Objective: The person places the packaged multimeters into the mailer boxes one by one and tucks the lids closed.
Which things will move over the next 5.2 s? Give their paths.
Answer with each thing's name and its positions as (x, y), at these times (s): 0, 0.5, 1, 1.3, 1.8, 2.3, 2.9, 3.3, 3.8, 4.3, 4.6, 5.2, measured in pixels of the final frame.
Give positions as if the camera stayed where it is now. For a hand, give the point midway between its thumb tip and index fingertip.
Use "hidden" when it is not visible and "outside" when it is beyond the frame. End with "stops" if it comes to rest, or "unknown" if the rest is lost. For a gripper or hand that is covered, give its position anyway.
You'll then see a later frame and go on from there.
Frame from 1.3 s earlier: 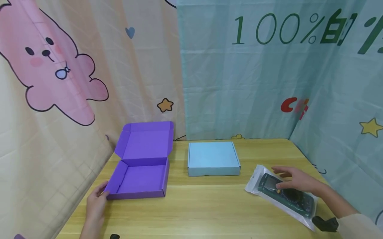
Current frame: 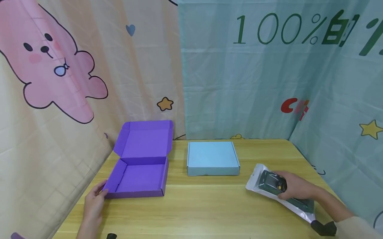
multimeter in plastic bag: (283, 190) (279, 177) (269, 164) (262, 159) (248, 156) (233, 156) (216, 154) (205, 153) (192, 153) (175, 154) (165, 156) (150, 162)
right hand: (274, 186) (270, 174) (260, 161) (253, 156) (240, 153) (226, 153) (209, 152) (198, 150) (185, 151) (168, 153) (159, 158) (143, 165)

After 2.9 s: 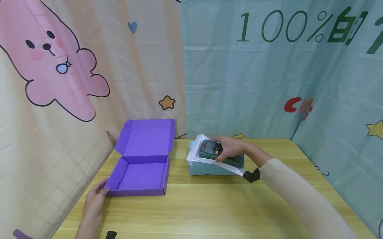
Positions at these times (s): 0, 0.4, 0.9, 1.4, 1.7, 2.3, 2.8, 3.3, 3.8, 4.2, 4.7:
multimeter in plastic bag: (218, 154) (207, 152) (194, 152) (177, 153) (167, 155) (152, 161) (143, 171) (139, 173) (137, 173) (140, 177) (141, 177)
right hand: (211, 151) (200, 149) (187, 150) (170, 152) (161, 157) (145, 164) (137, 174) (132, 173) (131, 175) (133, 178) (135, 173)

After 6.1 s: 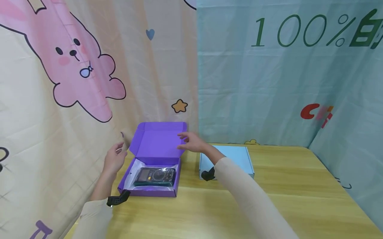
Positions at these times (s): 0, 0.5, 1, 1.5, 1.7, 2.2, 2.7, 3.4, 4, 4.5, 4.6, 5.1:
purple mailer box: (155, 162) (155, 162) (155, 162) (156, 162) (156, 161) (154, 160) (153, 160) (152, 161) (149, 167) (148, 172) stops
left hand: (122, 148) (124, 141) (126, 147) (130, 149) (129, 150) (126, 152) (126, 156) (129, 157) (129, 161) (128, 162) (127, 163) (110, 157)
right hand: (175, 142) (181, 138) (184, 141) (182, 145) (184, 145) (181, 146) (176, 149) (173, 151) (171, 158) (172, 163) (172, 163) (174, 154)

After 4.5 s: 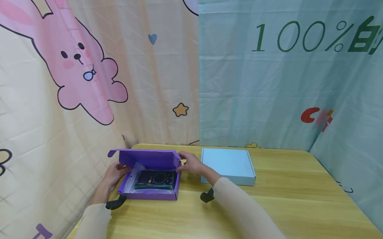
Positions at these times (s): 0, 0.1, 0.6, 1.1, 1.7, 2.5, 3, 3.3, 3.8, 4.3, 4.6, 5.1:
left hand: (129, 165) (129, 165) (112, 159) (111, 154) (113, 155) (111, 161) (110, 168) (110, 171) (109, 175) (109, 180) (109, 182) (115, 178)
right hand: (173, 166) (173, 166) (175, 157) (173, 157) (172, 159) (171, 164) (170, 171) (171, 175) (171, 180) (172, 184) (171, 186) (171, 181)

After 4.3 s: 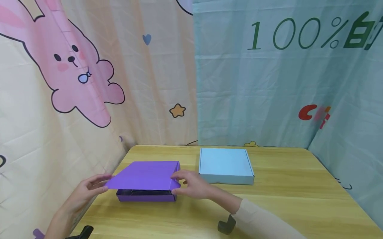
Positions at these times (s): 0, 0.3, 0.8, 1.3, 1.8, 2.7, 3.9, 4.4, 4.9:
left hand: (106, 182) (106, 185) (112, 181) (116, 179) (118, 181) (121, 185) (121, 187) (119, 188) (114, 199)
right hand: (169, 185) (169, 187) (169, 182) (168, 180) (169, 181) (170, 185) (153, 189) (153, 193) (154, 195)

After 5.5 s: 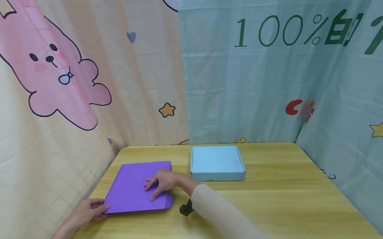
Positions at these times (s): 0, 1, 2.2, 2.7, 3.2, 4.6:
left hand: (103, 206) (105, 202) (130, 197) (130, 196) (131, 196) (117, 195)
right hand: (145, 197) (149, 195) (165, 207) (162, 209) (163, 208) (161, 191)

